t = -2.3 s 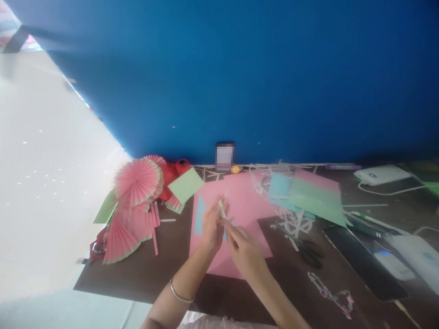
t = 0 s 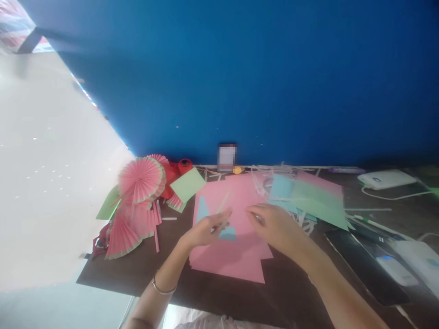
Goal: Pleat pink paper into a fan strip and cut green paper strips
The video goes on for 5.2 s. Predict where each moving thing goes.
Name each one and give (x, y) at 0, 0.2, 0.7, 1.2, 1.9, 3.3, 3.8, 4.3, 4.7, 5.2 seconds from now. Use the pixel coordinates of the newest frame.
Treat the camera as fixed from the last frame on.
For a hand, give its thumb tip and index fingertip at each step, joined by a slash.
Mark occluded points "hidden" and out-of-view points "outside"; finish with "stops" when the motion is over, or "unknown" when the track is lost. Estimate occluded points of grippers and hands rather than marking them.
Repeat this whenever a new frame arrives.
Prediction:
thin roll of white double-sided tape: (259, 219) (260, 221) (244, 237) (240, 237) (240, 233) (250, 232) (251, 231) (217, 228) (225, 246) (232, 248)
narrow light green paper strip: (221, 224) (221, 222) (226, 212) (226, 211) (226, 211) (229, 219) (230, 218) (220, 214) (222, 219) (243, 209)
left hand: (225, 230)/(232, 209) (225, 228)/(229, 205) (230, 220)/(221, 194) (228, 217)/(223, 193) (226, 226)/(223, 194) (221, 205)/(227, 206) (222, 205)/(227, 211) (215, 199)/(220, 200) (218, 204)/(225, 208) (242, 246)/(240, 217)
right hand: (250, 213)/(244, 218) (249, 215)/(243, 220) (238, 227)/(230, 225) (237, 230)/(229, 219) (237, 231)/(228, 218) (240, 230)/(235, 220) (241, 229)/(237, 219) (238, 243)/(230, 231) (229, 231)/(226, 229) (239, 227)/(238, 228)

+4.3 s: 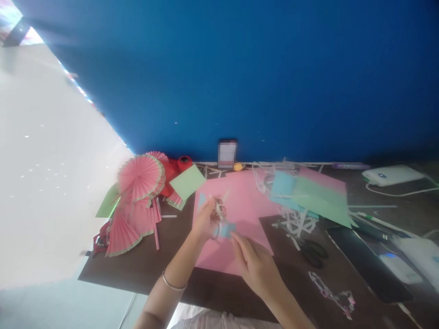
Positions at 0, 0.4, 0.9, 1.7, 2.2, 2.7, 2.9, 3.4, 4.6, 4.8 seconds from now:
thin roll of white double-sided tape: (217, 227) (225, 244) (232, 247) (223, 254) (214, 254) (208, 252) (206, 253) (198, 253) (188, 256) (186, 256)
narrow light green paper strip: (219, 212) (222, 218) (244, 207) (237, 211) (236, 225) (239, 224) (240, 222) (239, 220) (231, 220) (229, 220)
left hand: (214, 197)/(220, 198) (217, 202)/(225, 207) (242, 245)/(240, 215) (235, 233)/(229, 230) (225, 229)/(224, 229) (220, 229)/(221, 228) (219, 229)/(220, 228) (209, 227)/(212, 227) (200, 226)/(202, 227) (197, 226)/(200, 227)
right hand: (239, 242)/(230, 230) (229, 229)/(226, 228) (240, 226)/(238, 226) (237, 226)/(237, 227) (242, 230)/(235, 230) (244, 231)/(234, 231) (244, 230)/(235, 230) (248, 225)/(239, 225) stops

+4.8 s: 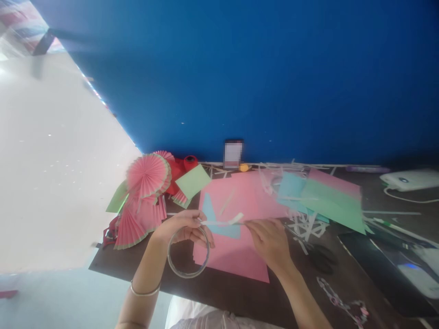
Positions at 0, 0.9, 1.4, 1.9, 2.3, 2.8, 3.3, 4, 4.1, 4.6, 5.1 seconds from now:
thin roll of white double-sided tape: (189, 252) (179, 253) (201, 258) (224, 246) (239, 238) (253, 260) (258, 260) (257, 258) (257, 259) (257, 258) (256, 255)
narrow light green paper strip: (233, 220) (229, 219) (220, 229) (207, 222) (224, 208) (238, 221) (226, 206) (235, 214) (236, 215) (231, 210) (231, 207)
left hand: (201, 224)/(204, 225) (193, 225)/(193, 224) (212, 231)/(210, 230) (232, 245)/(232, 237) (233, 240)/(232, 221) (231, 213)/(237, 223) (232, 210)/(238, 213) (238, 216)/(240, 214) (239, 217)/(236, 213) (237, 220)/(224, 223) (230, 225)/(231, 231)
right hand: (254, 225)/(244, 226) (252, 224)/(245, 223) (235, 232)/(228, 244) (231, 228)/(222, 221) (244, 219)/(234, 215) (254, 230)/(240, 229) (250, 230)/(241, 237) (249, 228)/(243, 238) (249, 228)/(243, 239) (253, 226)/(245, 237) (251, 223)/(243, 232)

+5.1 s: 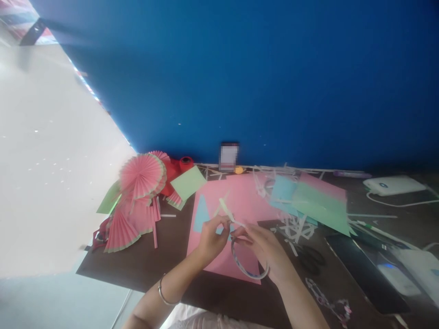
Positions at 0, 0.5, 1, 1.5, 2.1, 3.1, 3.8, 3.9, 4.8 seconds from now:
thin roll of white double-sided tape: (250, 257) (251, 255) (248, 258) (245, 255) (244, 255) (242, 252) (244, 247) (244, 246) (251, 267)
narrow light green paper strip: (226, 209) (224, 212) (231, 216) (229, 215) (230, 216) (230, 221) (232, 221) stops
left hand: (224, 227)/(226, 232) (222, 225)/(228, 228) (226, 218)/(230, 208) (226, 215)/(226, 201) (232, 217)/(227, 201) (226, 209)/(225, 202) (226, 208)/(226, 201) (225, 208)/(226, 201) (235, 239)/(229, 197)
right hand: (245, 225)/(237, 234) (244, 225)/(237, 234) (240, 227)/(234, 238) (236, 227)/(233, 239) (235, 227)/(234, 240) (234, 230)/(231, 239) (236, 232)/(233, 240) (236, 232)/(233, 240) (238, 227)/(232, 239)

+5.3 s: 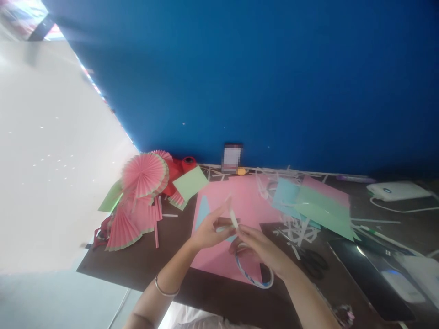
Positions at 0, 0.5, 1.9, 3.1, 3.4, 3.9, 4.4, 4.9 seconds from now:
thin roll of white double-sided tape: (254, 265) (250, 260) (261, 228) (254, 235) (249, 236) (235, 236) (225, 228) (219, 232)
narrow light green paper strip: (234, 219) (230, 219) (227, 204) (228, 197) (228, 203) (228, 196) (223, 200) (219, 204)
left hand: (236, 230)/(229, 197) (231, 230)/(226, 199) (223, 209)/(236, 186) (229, 197)/(235, 184) (229, 196)/(233, 187) (229, 193)/(231, 179) (222, 194)/(229, 182) (216, 193)/(222, 185)
right hand: (236, 228)/(224, 228) (233, 226)/(224, 230) (250, 198)/(246, 211) (244, 203)/(239, 217) (239, 203)/(234, 217) (229, 205)/(221, 211) (226, 205)/(227, 205) (233, 199)/(231, 192)

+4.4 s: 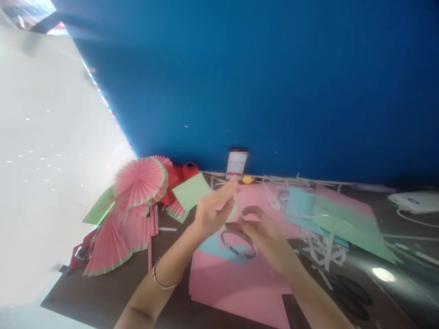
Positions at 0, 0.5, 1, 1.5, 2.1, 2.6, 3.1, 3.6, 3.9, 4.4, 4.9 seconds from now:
thin roll of white double-sided tape: (237, 244) (234, 249) (233, 244) (236, 241) (233, 256) (226, 230) (229, 232) (233, 230) (235, 230) hidden hidden
narrow light green paper strip: (235, 207) (232, 211) hidden hidden (237, 226) (228, 193) (216, 191) (213, 182) (215, 183) (213, 187) (210, 187)
left hand: (232, 200)/(242, 184) (225, 198)/(236, 185) (231, 204)/(247, 192) (238, 214)/(255, 198) (237, 213)/(253, 194) (223, 199)/(228, 173) (210, 186)/(213, 165) (212, 186)/(208, 158) (212, 181)/(208, 158) (212, 177)/(206, 161) (206, 177)/(202, 160)
right hand: (238, 213)/(238, 215) (247, 205)/(242, 198) (241, 199)/(241, 199) (238, 203)/(236, 204) (246, 198)/(238, 200) (224, 219)/(227, 216) (231, 222)/(231, 213) (241, 233)/(231, 215) (243, 231)/(232, 215) (241, 235)/(223, 216) (238, 231)/(221, 213)

